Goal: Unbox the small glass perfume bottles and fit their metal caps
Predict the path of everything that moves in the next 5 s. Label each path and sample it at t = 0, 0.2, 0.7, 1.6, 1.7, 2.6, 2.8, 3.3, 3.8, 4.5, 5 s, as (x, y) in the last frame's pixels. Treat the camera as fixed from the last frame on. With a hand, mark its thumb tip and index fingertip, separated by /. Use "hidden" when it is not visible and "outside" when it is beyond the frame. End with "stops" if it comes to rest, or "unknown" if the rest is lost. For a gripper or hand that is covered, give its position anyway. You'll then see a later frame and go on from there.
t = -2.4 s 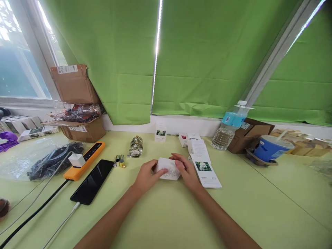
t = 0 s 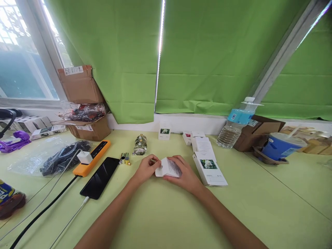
left hand: (162, 163)/(161, 164) (164, 166)/(163, 165) (161, 169)/(164, 169) (161, 179)/(161, 179) (162, 179)/(162, 179) (164, 176)/(165, 175) (164, 176)/(167, 173) (161, 178)/(163, 175) (164, 179)/(169, 167) stops
right hand: (166, 178)/(167, 159) (167, 176)/(169, 158) (167, 178)/(166, 160) (166, 185)/(165, 164) (166, 184)/(166, 163) (166, 183)/(165, 164) (166, 184)/(165, 164) (165, 185)/(164, 164) (164, 187)/(163, 164) stops

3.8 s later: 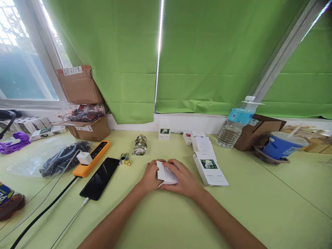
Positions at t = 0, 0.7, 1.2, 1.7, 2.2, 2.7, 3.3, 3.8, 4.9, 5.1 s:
left hand: (164, 180)/(169, 167) (165, 179)/(169, 168) (164, 178)/(168, 168) (165, 180)/(167, 170) (167, 179)/(169, 171) (169, 181)/(169, 169) (168, 178)/(169, 170) (163, 174)/(164, 170) (164, 175)/(164, 162) (163, 183)/(163, 161)
right hand: (164, 188)/(163, 164) (163, 189)/(162, 165) (164, 188)/(162, 165) (163, 188)/(162, 165) (164, 188)/(163, 165) (164, 187)/(163, 165) (167, 184)/(166, 163) (170, 183)/(168, 163) stops

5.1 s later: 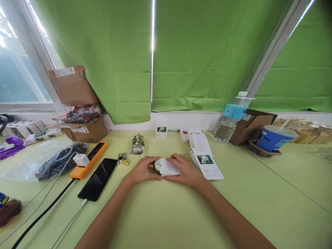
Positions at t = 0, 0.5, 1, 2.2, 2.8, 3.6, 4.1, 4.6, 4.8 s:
white perfume box with flower picture: (169, 167) (170, 167) (170, 164) (227, 146) (225, 149) (228, 155) stops
white perfume box with flower picture: (207, 165) (207, 165) (207, 165) (207, 165) (207, 165) (201, 163) (200, 163) (204, 152) (201, 153)
left hand: (161, 181)/(160, 159) (158, 176)/(157, 159) (155, 172)/(154, 159) stops
right hand: (168, 179)/(166, 161) (168, 177)/(167, 160) (169, 174)/(169, 158) (219, 143)/(242, 139) (217, 145)/(236, 139) (194, 151)/(198, 147) (194, 157)/(205, 147) (197, 151)/(213, 137) (197, 152)/(208, 138)

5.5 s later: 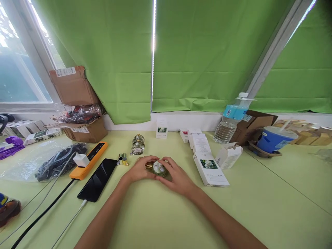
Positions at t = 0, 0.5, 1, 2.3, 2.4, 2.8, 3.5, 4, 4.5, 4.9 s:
round glass perfume bottle: (160, 168) (160, 170) (159, 175) (156, 183) stops
gold metal cap: (149, 165) (151, 167) (151, 167) (152, 170) stops
left hand: (159, 179)/(160, 161) (157, 165)/(160, 159) (154, 158)/(155, 161) (154, 160)/(154, 165) (154, 161)/(154, 165) (154, 160)/(154, 166) (153, 160)/(153, 166) (153, 160)/(154, 165) (155, 158)/(151, 168) (156, 159)/(151, 170)
right hand: (159, 179)/(157, 162) (160, 175)/(159, 162) (156, 178)/(166, 174) (163, 179)/(161, 183) (162, 181)/(160, 183) (162, 180)/(160, 182) (161, 184)/(160, 186) (161, 181)/(159, 182) (153, 191)/(155, 171) (153, 194)/(158, 160)

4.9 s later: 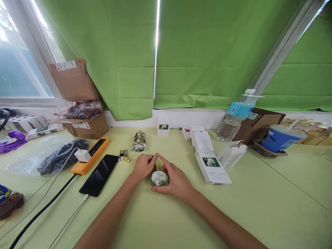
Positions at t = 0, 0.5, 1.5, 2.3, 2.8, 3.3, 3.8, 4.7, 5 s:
round glass perfume bottle: (159, 179) (162, 177) (166, 168) stops
gold metal cap: (156, 167) (161, 165) (167, 163) (169, 162) (169, 160) (169, 161) (169, 160) (159, 148) (155, 145)
left hand: (158, 156)/(153, 167) (162, 157)/(159, 165) (169, 167)/(171, 164) (172, 167)/(169, 164) (170, 167)/(173, 160) (171, 166)/(171, 160) (170, 166)/(172, 160) (162, 154)/(162, 149) (156, 149)/(151, 144)
right hand: (155, 191)/(159, 157) (156, 188)/(163, 153) (164, 172)/(164, 169) (164, 171)/(165, 169) (164, 171)/(163, 167) (164, 172)/(164, 168) (164, 172)/(163, 166) (161, 172)/(167, 172) (161, 172)/(167, 172)

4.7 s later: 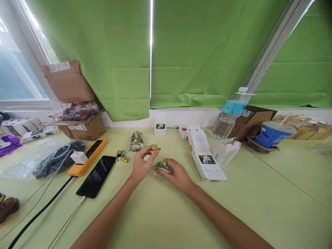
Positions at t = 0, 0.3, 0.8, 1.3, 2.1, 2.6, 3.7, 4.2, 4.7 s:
gold metal cap: (155, 147) (150, 144) (126, 139) (122, 145) (120, 148) (119, 151) stops
silver metal cap: hidden hidden hidden hidden (128, 154) (165, 153) stops
left hand: (158, 153)/(158, 149) (152, 148)/(148, 143) (125, 140)/(124, 138) (122, 146)/(120, 146) (123, 143)/(121, 146) (166, 163)/(171, 159) (167, 163)/(169, 163) stops
right hand: (158, 171)/(164, 171) (158, 171)/(164, 171) (158, 171)/(164, 171) (158, 171)/(164, 171) (158, 171)/(164, 171) (160, 172)/(161, 168) (159, 172)/(159, 167) (159, 171)/(160, 168) (165, 171)/(165, 166)

